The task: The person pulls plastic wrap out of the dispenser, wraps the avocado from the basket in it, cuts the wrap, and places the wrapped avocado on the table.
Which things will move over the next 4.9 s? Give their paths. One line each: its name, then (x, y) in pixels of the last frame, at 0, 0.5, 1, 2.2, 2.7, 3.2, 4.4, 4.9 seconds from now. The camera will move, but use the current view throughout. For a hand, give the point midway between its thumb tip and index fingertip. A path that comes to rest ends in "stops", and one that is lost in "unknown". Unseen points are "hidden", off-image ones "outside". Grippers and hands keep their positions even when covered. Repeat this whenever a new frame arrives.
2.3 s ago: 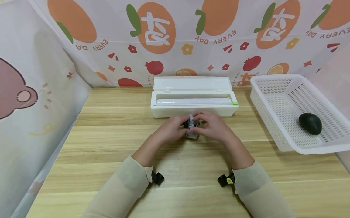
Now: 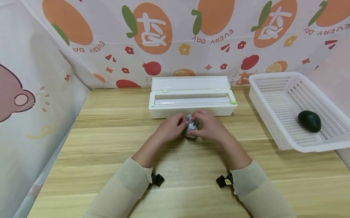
right hand: (180, 128) (183, 125) (183, 122) (184, 123) (180, 127) (181, 126) (182, 123) (189, 121)

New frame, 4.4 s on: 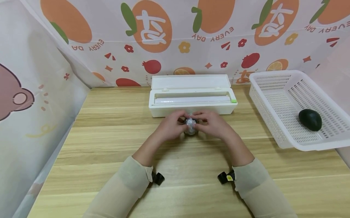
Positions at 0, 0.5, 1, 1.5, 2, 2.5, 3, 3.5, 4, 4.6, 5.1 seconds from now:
right hand: (182, 122) (189, 120) (189, 122) (186, 124) (184, 124) (185, 122) (184, 123) (184, 122) (183, 126) (183, 124) (179, 128)

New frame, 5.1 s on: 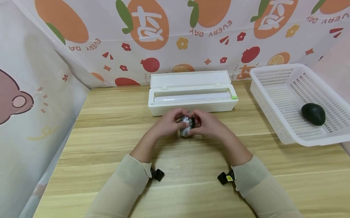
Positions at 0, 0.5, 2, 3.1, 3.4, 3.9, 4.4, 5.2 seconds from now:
plastic-wrapped avocado: (187, 126) (186, 127) (192, 125) (194, 124) (190, 118) (181, 112) (133, 97) (137, 92)
left hand: (180, 121) (181, 122) (182, 119) (181, 115) (178, 109) (173, 106) (122, 92) (121, 84)
right hand: (179, 126) (182, 122) (183, 122) (185, 117) (185, 113) (179, 112) (184, 117) (199, 118)

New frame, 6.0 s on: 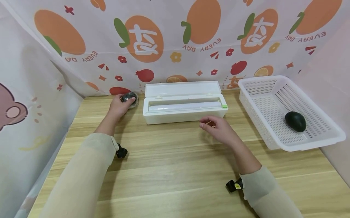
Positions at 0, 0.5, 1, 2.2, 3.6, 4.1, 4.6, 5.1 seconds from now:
left hand: (118, 95) (115, 87) (146, 108) (148, 110) (140, 106) (143, 108) (143, 110) (141, 107)
right hand: (191, 123) (198, 110) (210, 104) (204, 106) (207, 103) stops

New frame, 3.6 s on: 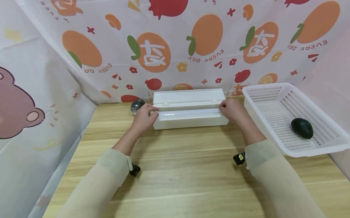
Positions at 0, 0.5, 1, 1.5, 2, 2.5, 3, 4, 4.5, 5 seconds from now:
clear plastic wrap sheet: (189, 112) (190, 112) (190, 113) (190, 112) (190, 111) (189, 110) (189, 108) (186, 101) (186, 100) (186, 98)
left hand: (149, 112) (151, 114) (152, 116) (150, 113) (149, 109) (146, 105) (145, 101) (138, 88) (136, 84) (135, 80)
right hand: (211, 109) (211, 108) (213, 110) (212, 109) (214, 106) (213, 102) (215, 97) (214, 85) (215, 82) (216, 77)

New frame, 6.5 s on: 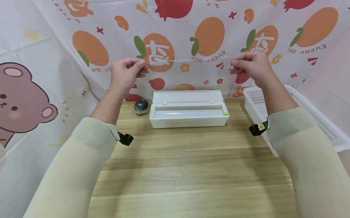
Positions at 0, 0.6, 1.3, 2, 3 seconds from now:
clear plastic wrap sheet: (189, 88) (188, 85) (189, 82) (188, 77) (187, 70)
left hand: (136, 61) (133, 52) (130, 45) (126, 35) (118, 20)
right hand: (222, 61) (224, 52) (228, 45) (232, 33) (236, 15)

